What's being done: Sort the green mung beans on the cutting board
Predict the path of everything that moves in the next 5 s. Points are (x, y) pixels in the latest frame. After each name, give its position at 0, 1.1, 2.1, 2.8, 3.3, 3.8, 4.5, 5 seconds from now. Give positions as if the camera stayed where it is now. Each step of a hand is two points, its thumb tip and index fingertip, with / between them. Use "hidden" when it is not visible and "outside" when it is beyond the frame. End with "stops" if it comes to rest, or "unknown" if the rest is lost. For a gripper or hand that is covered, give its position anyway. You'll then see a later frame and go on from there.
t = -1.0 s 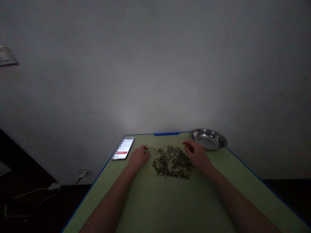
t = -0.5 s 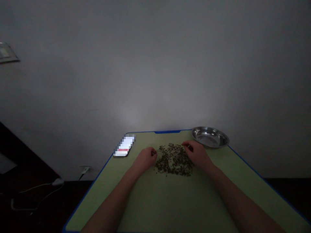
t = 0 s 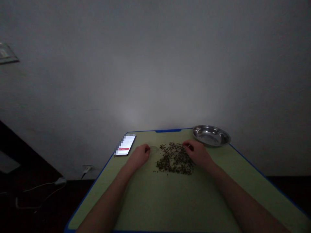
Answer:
clear plastic protractor: (153, 151) (152, 169) (162, 177) (156, 183) (160, 188) (165, 196) (173, 211) (178, 216)
small bunch of green mung beans: hidden hidden (167, 183) (168, 186) (168, 191) (172, 201) (176, 221) (181, 228)
left hand: (148, 151)/(150, 152) (149, 168)/(152, 164) (157, 176)/(160, 171) (149, 180)/(154, 176) (155, 184)/(158, 179) (161, 191)/(163, 186) (169, 204)/(173, 198) (172, 211)/(178, 204)

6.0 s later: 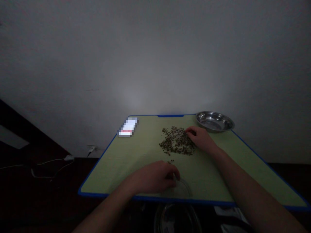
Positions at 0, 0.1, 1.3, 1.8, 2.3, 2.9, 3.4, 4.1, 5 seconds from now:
clear plastic protractor: (179, 190) (180, 189) (173, 141) (180, 129) (181, 125) (186, 145) (192, 144) (210, 152) (204, 163)
left hand: (174, 184)/(181, 181) (174, 185)/(181, 182) (172, 142)/(170, 139) (153, 130)/(152, 129) (152, 133)/(151, 131) stops
right hand: (188, 133)/(184, 133) (188, 133)/(184, 133) (176, 145)/(173, 141) (184, 133)/(184, 129) (186, 127)/(182, 124) (189, 144)/(182, 144) (195, 143)/(188, 139) (213, 148)/(208, 145) (202, 158)/(197, 156)

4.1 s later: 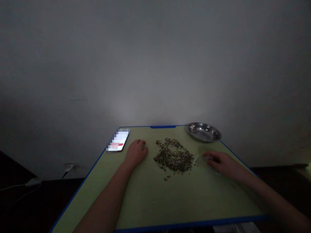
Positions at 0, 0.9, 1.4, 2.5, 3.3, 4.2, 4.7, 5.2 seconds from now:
clear plastic protractor: (205, 164) (200, 177) (198, 174) (197, 174) (196, 173) (187, 169) (188, 173) (186, 171)
right hand: (207, 159)/(202, 156) (198, 172)/(193, 169) (195, 169)/(190, 166) (195, 169)/(190, 165) (194, 169)/(190, 165) (186, 165)/(181, 162) (190, 170)/(184, 166) (187, 167)/(182, 163)

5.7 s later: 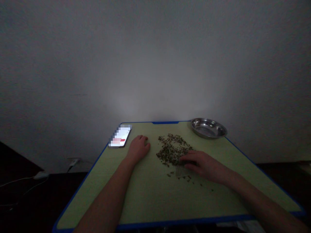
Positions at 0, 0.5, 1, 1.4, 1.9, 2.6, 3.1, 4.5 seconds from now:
clear plastic protractor: (184, 170) (188, 175) (205, 177) (190, 181) (181, 182) (194, 179) (194, 184) (178, 196)
small bunch of green mung beans: (190, 180) (191, 184) (192, 185) (189, 190) (187, 194) (186, 195) (186, 195) (182, 207)
right hand: (186, 165)/(178, 162) (191, 171)/(186, 170) (208, 174)/(201, 168) (194, 178)/(186, 170) (182, 178)/(174, 171) (196, 174)/(189, 168) (196, 180)/(191, 173) (179, 191)/(171, 186)

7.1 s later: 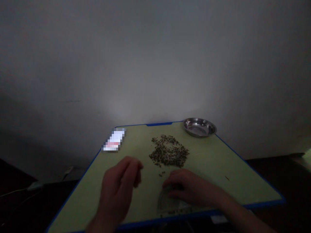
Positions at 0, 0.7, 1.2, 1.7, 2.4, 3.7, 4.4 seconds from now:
clear plastic protractor: (169, 202) (171, 203) (171, 204) (174, 206) (173, 207) (192, 170) (176, 164)
left hand: (130, 165)/(134, 170) (139, 144)/(138, 150) (140, 146)/(138, 151) (140, 146)/(139, 151) (140, 146)/(139, 151) (139, 147)/(138, 150) (139, 149)/(137, 150)
right hand: (171, 197)/(163, 189) (172, 197)/(165, 191) (171, 197)/(165, 193) (173, 198)/(168, 195) (172, 199)/(167, 197) (188, 163)/(188, 166) (177, 161)/(175, 163)

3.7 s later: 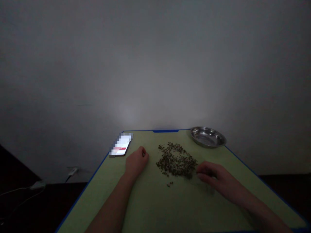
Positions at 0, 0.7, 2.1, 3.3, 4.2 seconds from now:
clear plastic protractor: (202, 181) (184, 174) (184, 164) (184, 163) (187, 164)
right hand: (198, 174)/(198, 177) (185, 171)/(183, 172) (183, 159)/(181, 160) (183, 159)/(180, 160) (185, 159)/(183, 161)

